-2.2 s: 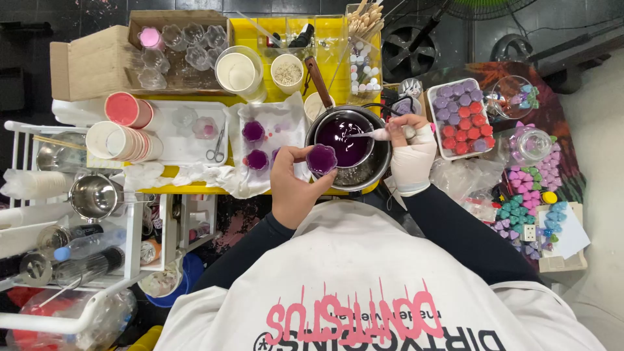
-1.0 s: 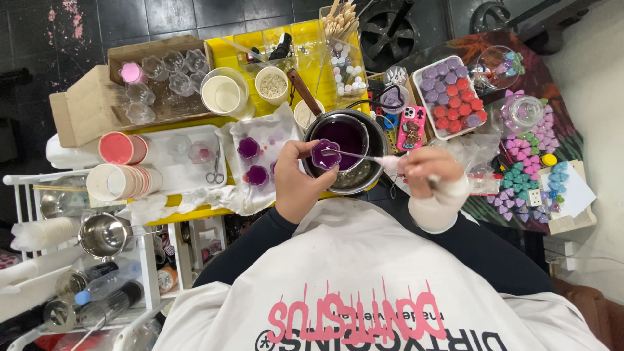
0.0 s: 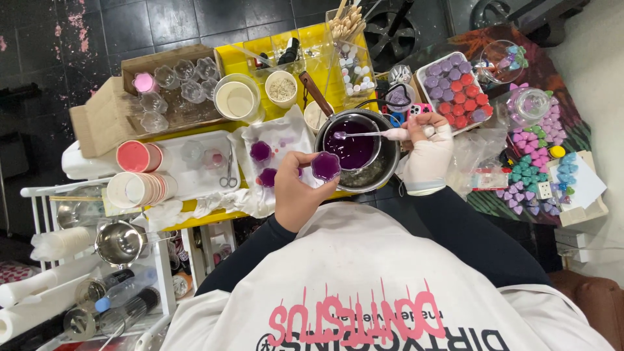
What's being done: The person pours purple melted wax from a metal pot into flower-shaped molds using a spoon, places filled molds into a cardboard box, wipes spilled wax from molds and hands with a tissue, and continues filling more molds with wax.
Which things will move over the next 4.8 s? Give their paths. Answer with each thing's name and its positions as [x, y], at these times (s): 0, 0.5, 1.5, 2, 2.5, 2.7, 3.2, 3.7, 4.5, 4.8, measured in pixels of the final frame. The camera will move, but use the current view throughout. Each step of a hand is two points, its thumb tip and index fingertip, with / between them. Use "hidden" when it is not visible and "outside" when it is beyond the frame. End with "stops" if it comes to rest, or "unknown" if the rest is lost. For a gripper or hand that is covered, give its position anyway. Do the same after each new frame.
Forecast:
long metal spoon with wrapped handle: [386, 134] [402, 154] [381, 137] [397, 148] [387, 174] [411, 146] [404, 145] [384, 154] [378, 151] [378, 149]
flower mold with purple wax: [326, 166] [343, 157] [321, 163] [332, 162] [326, 164] [316, 167] [279, 154] [285, 138] [285, 144] [283, 145]
left hand: [335, 178]/[316, 161] [350, 170]/[330, 150] [331, 176]/[313, 159] [339, 174]/[322, 156] [333, 177]/[317, 158] [324, 178]/[307, 158] [286, 164]/[270, 146] [291, 150]/[282, 133] [292, 155]/[285, 133] [275, 173]/[277, 142]
right hand: [414, 119]/[418, 117] [434, 144]/[442, 141] [405, 125]/[410, 123] [431, 137]/[441, 136] [409, 188]/[418, 193] [451, 152]/[464, 149] [437, 141]/[445, 138] [399, 158]/[411, 149] [395, 156]/[405, 142] [392, 154]/[402, 137]

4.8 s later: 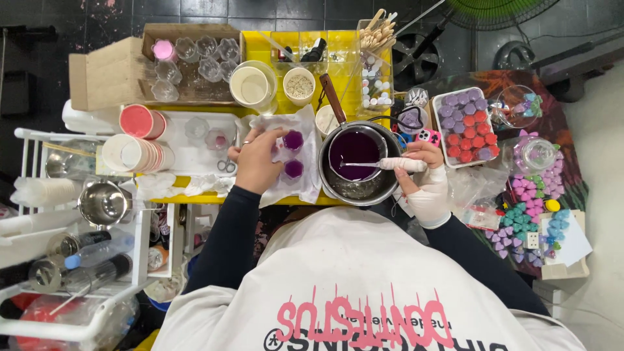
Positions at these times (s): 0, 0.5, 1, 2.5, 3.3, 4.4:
pair of empty clear flower molds: [219, 70] [219, 70] [219, 70] [226, 79] [201, 90] [193, 164]
left hand: [279, 166]/[287, 136] [269, 175]/[262, 162] [228, 134]/[221, 122] [238, 96]/[236, 73] [209, 106]/[203, 82] [207, 183]/[198, 162]
right hand: [397, 171]/[411, 156] [400, 160]/[420, 138] [431, 168]/[456, 161] [408, 186]/[431, 184] [269, 194]/[265, 181] [276, 181]/[280, 162]

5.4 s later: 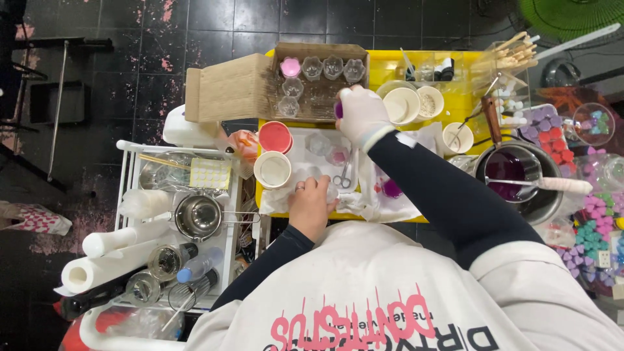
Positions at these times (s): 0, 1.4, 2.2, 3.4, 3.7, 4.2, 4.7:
flower mold with purple wax: [391, 188] hidden [384, 190] [329, 120] [320, 100] hidden hidden
flower mold with purple wax: [340, 110] hidden [353, 110] stops
pair of empty clear flower molds: [310, 177] [312, 173] [325, 179] [315, 173] [307, 172] stops
left hand: [335, 202]/[327, 182] [335, 200]/[328, 179] [345, 200]/[340, 178] [337, 197]/[330, 174] [332, 195]/[323, 171] stops
right hand: [339, 121]/[341, 101] [336, 112]/[335, 110] [381, 202]/[396, 185] [327, 131]/[333, 107] [319, 111]/[319, 91] [323, 104]/[322, 104] [324, 105]/[324, 107]

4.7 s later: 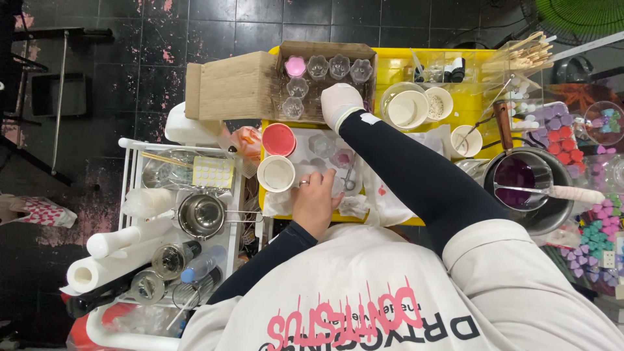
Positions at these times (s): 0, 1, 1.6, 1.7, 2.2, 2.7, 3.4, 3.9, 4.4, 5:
flower mold with purple wax: [389, 160] [389, 160] [389, 160] [389, 160] [393, 161] [386, 149] [362, 81] [359, 82] [366, 84] [369, 86]
pair of empty clear flower molds: [315, 171] hidden hidden [405, 195] stops
left hand: [341, 196]/[334, 172] [431, 210]/[428, 200] [425, 203]/[425, 178] [412, 182]/[411, 158] [409, 176]/[408, 154] [406, 168]/[402, 143] [377, 98]/[372, 72] [362, 93]/[364, 74] [361, 83]/[370, 72] [362, 91]/[373, 76]
right hand: [333, 105]/[333, 106] [460, 164]/[460, 156] [438, 168]/[436, 151] [439, 163]/[437, 150] [434, 171]/[436, 156] [433, 174]/[436, 159] stops

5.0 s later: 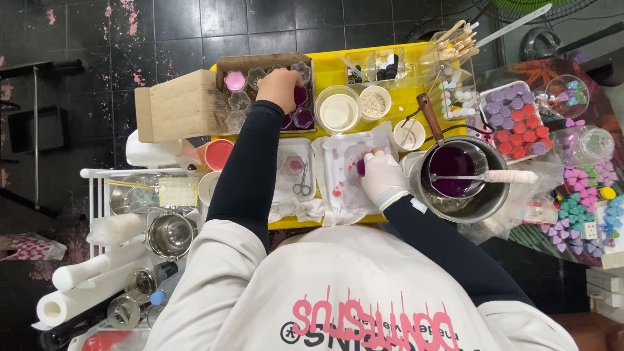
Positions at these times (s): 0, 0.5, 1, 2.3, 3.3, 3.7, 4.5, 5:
flower mold with purple wax: [363, 167] [361, 169] [359, 168] [249, 107] hidden hidden [276, 103] [276, 103]
left hand: [290, 102]/[298, 87] [293, 89]/[304, 87] [273, 89]/[285, 70] [272, 246]/[271, 224] [266, 239]/[265, 219] [264, 239]/[263, 218] [265, 213]/[263, 201] [343, 226]/[343, 193]
right hand: [362, 179]/[365, 160] [364, 179]/[364, 158] [361, 178]/[362, 164] [244, 124]/[243, 99] [254, 113]/[254, 97] [260, 105]/[260, 90] [244, 123]/[253, 104] [343, 192]/[346, 182]

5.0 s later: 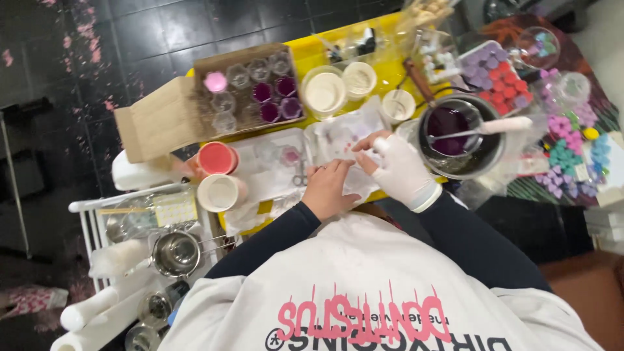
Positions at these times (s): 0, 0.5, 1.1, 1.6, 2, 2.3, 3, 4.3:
pair of empty clear flower molds: [270, 66] [270, 66] [270, 66] [288, 59] [286, 47] [323, 123] [357, 133] [367, 143]
crumpled white tissue: [286, 204] [286, 204] [286, 204] [286, 204] [286, 204] [286, 204] [286, 204] [318, 193]
left hand: [358, 197]/[355, 164] [364, 181]/[353, 147] [292, 58]/[274, 60] [277, 60]/[274, 62] [284, 48]/[272, 54] [315, 118]/[305, 124] [369, 140]/[359, 142] [317, 203]/[320, 197]
right hand: [358, 159]/[360, 150] [380, 187]/[373, 162] [382, 180]/[377, 161] [383, 177]/[378, 160] [386, 176]/[382, 161] [388, 176]/[385, 156] [390, 198]/[401, 144] [378, 195]/[374, 163]

